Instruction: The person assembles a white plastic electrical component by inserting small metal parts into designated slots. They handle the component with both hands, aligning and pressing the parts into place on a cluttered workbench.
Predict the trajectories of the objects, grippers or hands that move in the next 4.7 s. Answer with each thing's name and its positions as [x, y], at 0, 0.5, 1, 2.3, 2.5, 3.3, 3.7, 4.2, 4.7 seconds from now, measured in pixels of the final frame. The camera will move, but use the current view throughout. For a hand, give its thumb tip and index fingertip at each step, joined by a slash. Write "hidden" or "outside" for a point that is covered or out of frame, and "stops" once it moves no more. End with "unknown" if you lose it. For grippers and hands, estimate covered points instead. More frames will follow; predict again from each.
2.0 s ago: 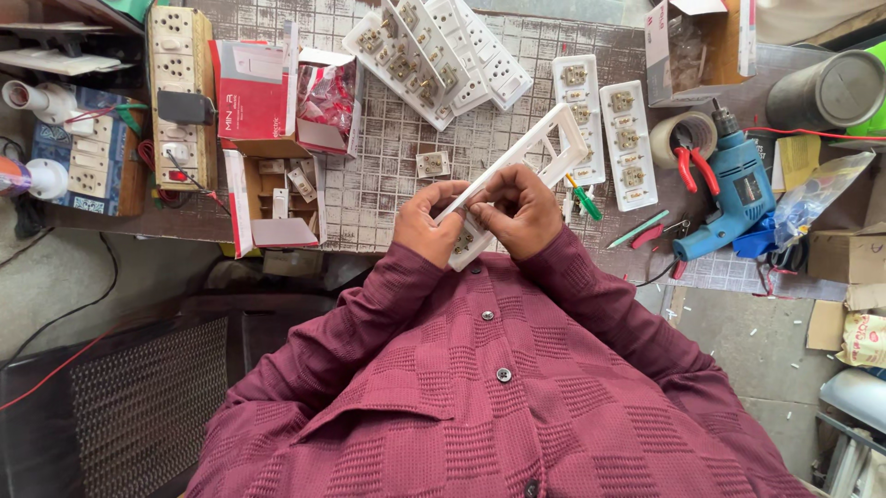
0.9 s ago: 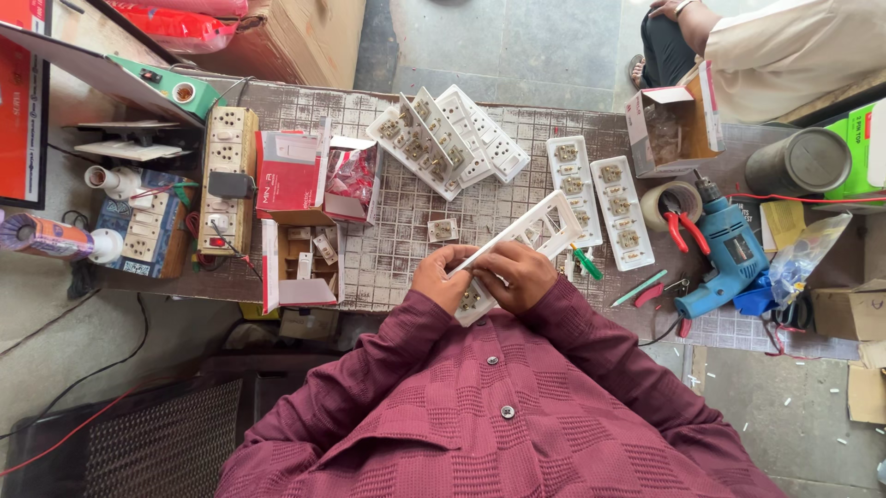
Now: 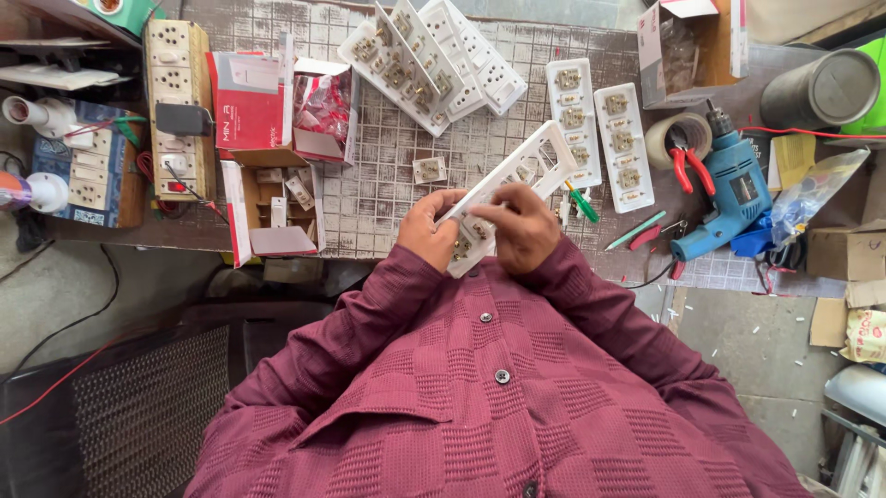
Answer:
white switchboard faceplate: [508, 191] [508, 193] [506, 194] [522, 178] [518, 186] [460, 163] [410, 205] [399, 220] [435, 199]
left hand: [453, 217]/[467, 197] [452, 221]/[467, 199] [451, 222]/[468, 199] [485, 245]/[492, 226] [478, 239]/[460, 165] [450, 238]/[429, 228] [413, 171]/[416, 162] [380, 184]/[386, 166] [415, 163]/[423, 145]
right hand: [498, 221]/[475, 213] [506, 219]/[477, 214] [508, 218]/[478, 211] [571, 183]/[561, 169] [570, 190]/[560, 180] [526, 190]/[512, 157] [530, 142]/[527, 133] [500, 183]/[502, 164] [531, 198]/[548, 177]

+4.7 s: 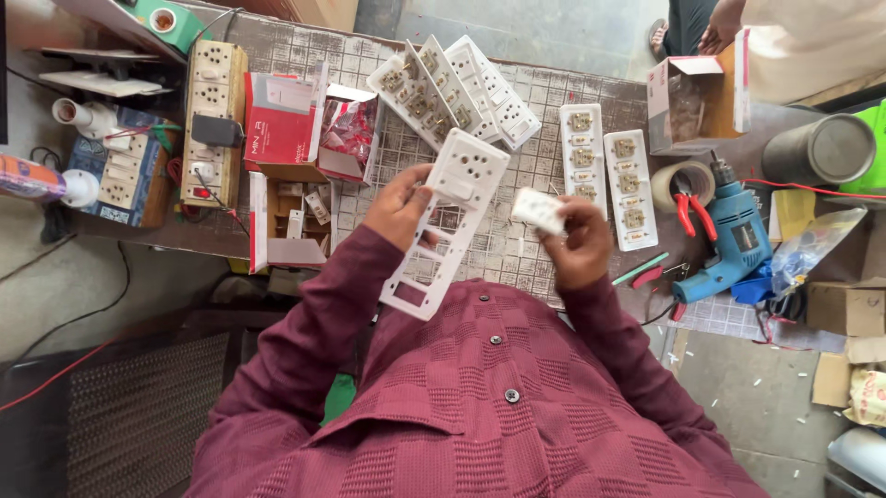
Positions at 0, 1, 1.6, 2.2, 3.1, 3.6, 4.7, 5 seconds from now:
white switchboard faceplate: [446, 224] [455, 235] [446, 240] [450, 239] [455, 227] [444, 232] [457, 249] [472, 248]
white square socket module: [537, 210] [461, 230] [453, 237] [455, 235] [458, 225] [449, 231] [471, 253] [476, 248]
left hand: [429, 188]/[438, 172] [441, 231]/[450, 194] [432, 238]/[434, 201] [440, 243]/[444, 201] [441, 231]/[439, 187] [430, 234]/[437, 196] [459, 245]/[464, 201] [462, 237]/[469, 215]
right hand: [539, 230]/[556, 212] [532, 203]/[532, 198] [509, 204]/[511, 202] [479, 253]/[488, 238] [486, 233]/[510, 221] [453, 217]/[442, 203] [473, 229]/[500, 175] [529, 193]/[525, 173]

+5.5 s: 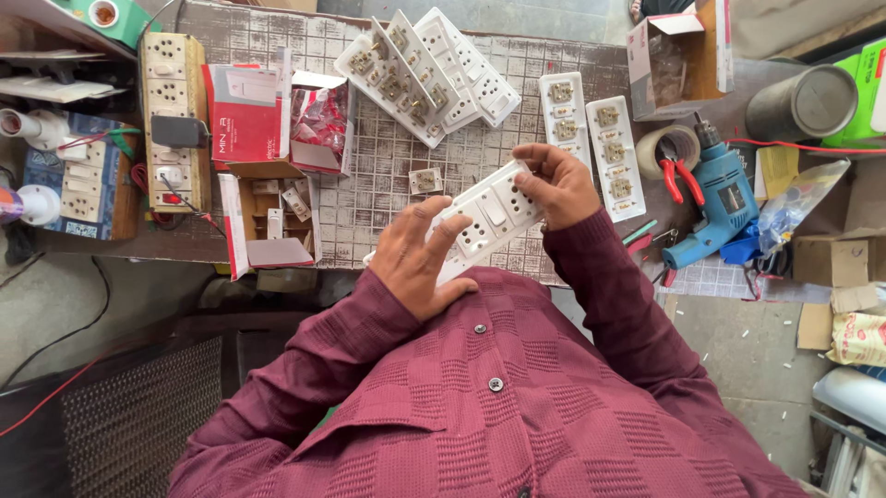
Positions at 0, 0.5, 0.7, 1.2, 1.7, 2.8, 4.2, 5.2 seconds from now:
white switchboard faceplate: [464, 228] [446, 198] [418, 197] [441, 193] [457, 202] [466, 216] [428, 204] [462, 224]
white square socket module: [472, 234] [433, 199] [423, 196] [444, 189] [462, 196] [474, 210] [434, 197] [473, 218]
left hand: [474, 288]/[465, 218] [428, 259]/[429, 216] [399, 228]/[403, 190] [391, 209]/[424, 175] [409, 214]/[446, 177] [416, 219]/[458, 190] [382, 217]/[417, 187] [448, 225]/[461, 207]
right hand: [518, 178]/[517, 156] [506, 171]/[502, 167] [459, 217]/[457, 214] [439, 211]/[435, 192] [489, 205]/[497, 196] [498, 235]/[503, 222] [428, 217]/[428, 207] [488, 206]/[487, 199]

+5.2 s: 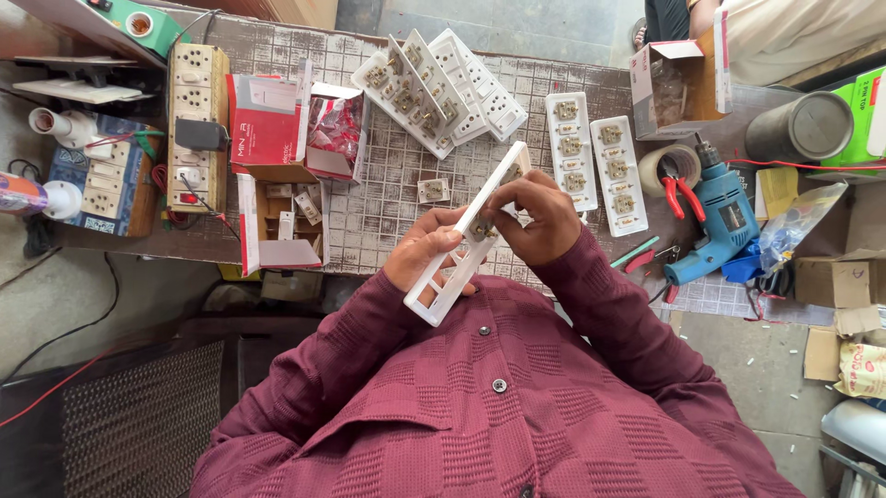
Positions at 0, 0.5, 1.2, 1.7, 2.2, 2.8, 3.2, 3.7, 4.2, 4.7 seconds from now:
white switchboard faceplate: [468, 232] [466, 234] [469, 237] [468, 238] [471, 237] [470, 238] [470, 240] [455, 220] [412, 249] [435, 233]
white square socket module: [479, 227] [475, 229] hidden hidden hidden hidden [480, 233] [442, 240] [405, 246] [437, 227]
left hand: [454, 232]/[467, 216] [452, 233]/[464, 217] [458, 240]/[470, 221] [454, 233]/[466, 221] [456, 238]/[468, 216] [454, 235]/[464, 216] [453, 238]/[465, 219] [440, 250]/[441, 201] [410, 270]/[404, 227] [409, 232]/[418, 199]
right hand: [494, 215]/[493, 207] [508, 208]/[481, 221] [484, 228]/[487, 219] [482, 222]/[488, 217] [482, 223]/[488, 216] [522, 225]/[484, 227] [531, 218]/[488, 219] [579, 195]/[557, 181] [539, 238]/[542, 235] [548, 229]/[573, 217]

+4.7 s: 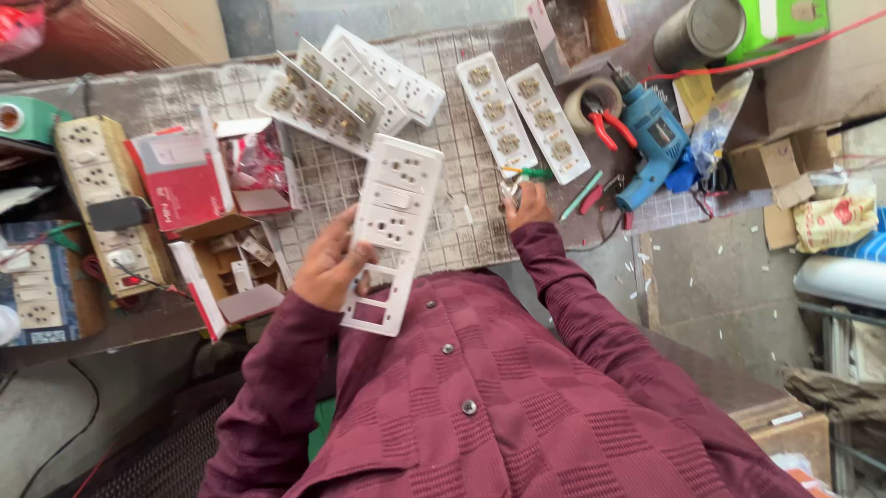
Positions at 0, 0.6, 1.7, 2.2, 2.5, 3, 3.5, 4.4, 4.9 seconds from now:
white switchboard faceplate: [392, 235] [399, 227] [344, 225] [372, 228] [380, 221] [388, 219] [393, 219] [383, 219] [390, 214]
white square socket module: [392, 228] [400, 215] [344, 215] [373, 222] [381, 216] [389, 212] [394, 212] [384, 212] [393, 211]
small white rocker switch: [509, 198] [492, 198] [344, 246] [372, 251] [378, 246] [386, 241] stops
left hand: [366, 243]/[365, 207] [369, 225]/[381, 195] [327, 243]/[322, 202] [353, 246]/[344, 204] [361, 242]/[353, 200] [370, 240]/[361, 194] [372, 245]/[363, 200] [365, 248]/[358, 205] [383, 249]/[373, 198]
right hand: [501, 193]/[520, 174] [499, 210]/[498, 196] [435, 196]/[436, 191] [439, 162]/[440, 163] [466, 196]/[461, 189] [411, 251]/[406, 245] [424, 227]/[435, 219] [456, 181]/[457, 179] [382, 238]/[372, 231]

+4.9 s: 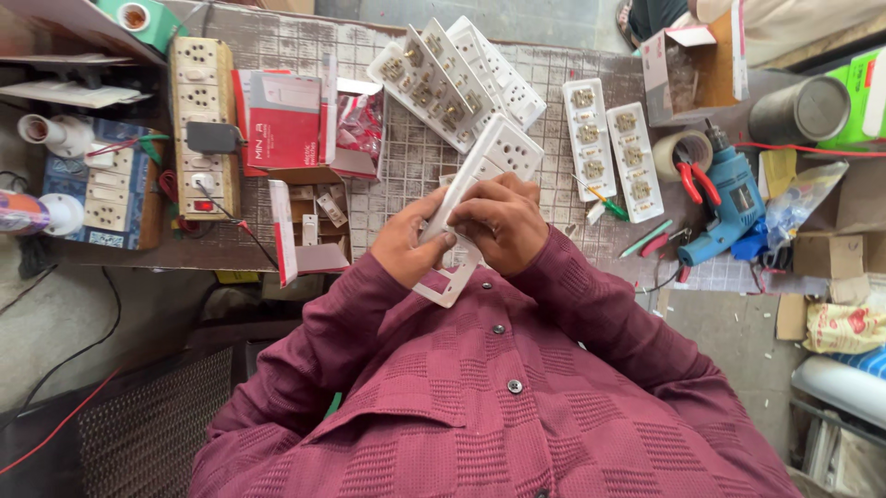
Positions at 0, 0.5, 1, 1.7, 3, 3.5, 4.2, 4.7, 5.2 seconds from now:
white switchboard faceplate: [471, 208] [480, 211] [484, 200] [444, 188] [465, 183] [475, 183] stops
white square socket module: [473, 205] [486, 207] [478, 196] [450, 183] [472, 175] [481, 177] [491, 186] [488, 185] [484, 182]
small white rocker switch: [460, 231] [469, 229] [455, 221] [433, 210] [456, 202] [462, 204] stops
left hand: [452, 239]/[454, 188] [464, 244]/[466, 181] [465, 272]/[463, 223] [385, 221]/[415, 192] [405, 210]/[439, 182] [415, 217]/[443, 187] [415, 212]/[457, 186] stops
right hand: [459, 228]/[454, 219] [566, 153]/[576, 129] [563, 167]/[560, 157] [473, 194]/[469, 187] [516, 205]/[520, 198] [485, 216]/[493, 206] [487, 237]/[495, 227] [488, 233]/[493, 223] [485, 230]/[491, 223]

